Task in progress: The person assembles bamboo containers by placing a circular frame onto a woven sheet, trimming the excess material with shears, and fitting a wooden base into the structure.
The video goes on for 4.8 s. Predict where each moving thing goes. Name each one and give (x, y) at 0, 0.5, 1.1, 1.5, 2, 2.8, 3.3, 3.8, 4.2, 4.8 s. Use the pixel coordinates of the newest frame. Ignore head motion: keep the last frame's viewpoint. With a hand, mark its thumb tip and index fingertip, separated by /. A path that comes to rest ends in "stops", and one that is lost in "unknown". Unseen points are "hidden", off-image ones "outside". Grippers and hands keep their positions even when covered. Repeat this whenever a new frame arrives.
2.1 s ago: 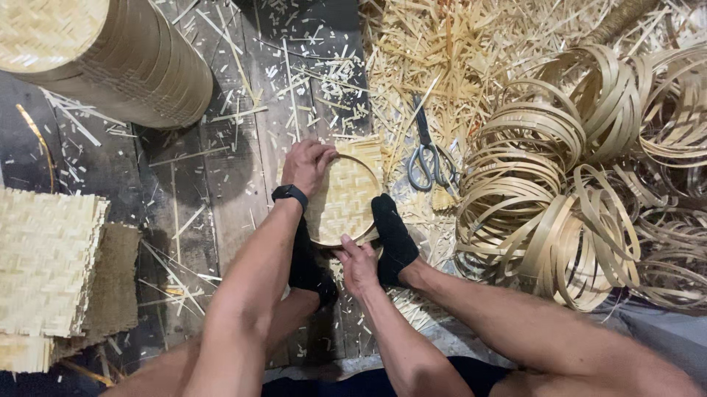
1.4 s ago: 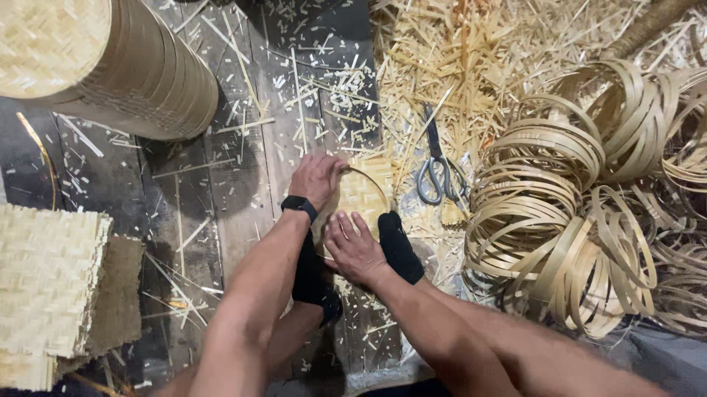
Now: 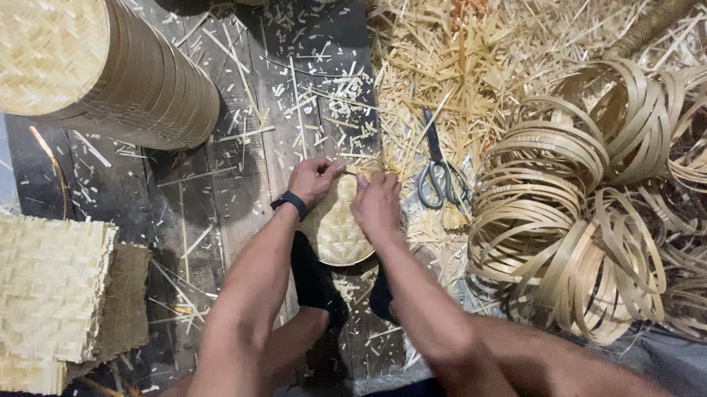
round bamboo hoop frame: (345, 218) (346, 222) (342, 227) (346, 224) (351, 216) (351, 211) (362, 212) (362, 213) (361, 216) (353, 215)
woven bamboo sheet: (344, 221) (346, 224) (343, 231) (345, 224) (351, 216) (351, 209) (360, 209) (361, 212) (360, 215) (352, 215)
metal shears with gray handles: (436, 163) (436, 163) (436, 163) (436, 163) (436, 163) (442, 188) (408, 192) stops
left hand: (342, 169)/(337, 172) (344, 172)/(329, 163) (300, 201)/(299, 209) (302, 199)/(305, 201) (356, 251)/(362, 248) (368, 216)/(351, 183) (391, 211)/(362, 190) (383, 222)/(371, 194) (375, 237)/(377, 206) (379, 232)/(357, 190)
right hand: (360, 177)/(379, 176) (364, 166)/(380, 172) (303, 188)/(320, 180) (329, 168)/(332, 165) (458, 220)/(471, 226) (430, 217)/(435, 213) (416, 213)/(438, 195) (427, 200)/(436, 188) stops

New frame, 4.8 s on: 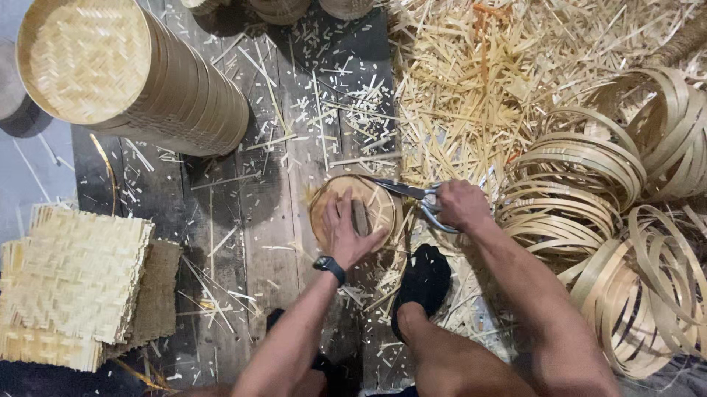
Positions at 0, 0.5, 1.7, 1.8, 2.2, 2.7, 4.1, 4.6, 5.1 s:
round bamboo hoop frame: (356, 216) (355, 218) (356, 224) (356, 225) (352, 228) (351, 226) (348, 229) (349, 229) (367, 233)
metal shears with gray handles: (419, 195) (418, 195) (413, 196) (421, 191) (405, 198) (410, 200) (403, 201) (415, 189) (445, 168)
wooden disc with block handle: (356, 216) (355, 218) (356, 224) (356, 225) (352, 228) (352, 226) (348, 229) (350, 229) (367, 238)
left hand: (381, 235)/(361, 192) (365, 236)/(367, 202) (374, 238)/(375, 216) (367, 248)/(376, 221) (364, 247)/(369, 216) (368, 236)/(360, 201) (370, 242)/(377, 228) (368, 243)/(374, 222) (372, 211)/(363, 193)
right hand: (440, 204)/(448, 200) (433, 202)/(444, 201) (436, 202)/(442, 196) (437, 205)/(453, 196) (429, 202)/(433, 194) (433, 210)/(440, 204) (417, 214)/(433, 203) (425, 205)/(448, 205) (396, 221)/(399, 213)

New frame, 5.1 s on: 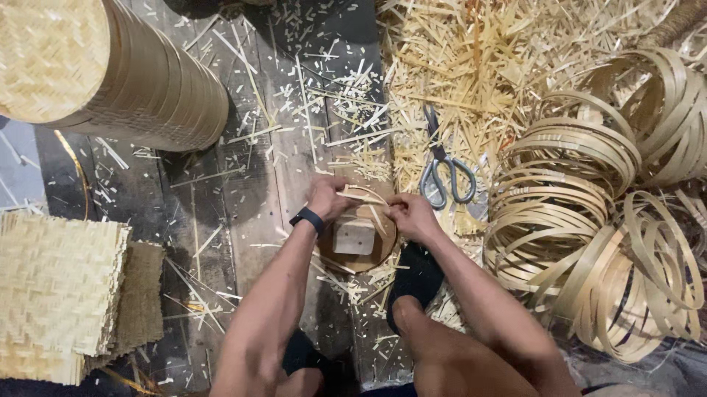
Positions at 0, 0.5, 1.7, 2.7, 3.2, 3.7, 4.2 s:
round bamboo hoop frame: (356, 226) (356, 227) (355, 197) (351, 201) (355, 192) (359, 175) (364, 171)
wooden disc with block handle: (356, 232) (356, 232) (360, 213) (354, 214) (357, 208) (366, 180) (368, 173)
left hand: (361, 204)/(351, 185) (361, 192)/(342, 171) (337, 219)/(327, 190) (331, 219)/(331, 199) (340, 203)/(342, 183) (347, 180)/(338, 154) (338, 160)/(341, 143)
right hand: (385, 213)/(388, 205) (387, 208)/(393, 209) (382, 196)/(374, 181) (366, 211)/(367, 183) (360, 196)/(360, 174) (357, 200)/(357, 203) (352, 191)/(368, 182)

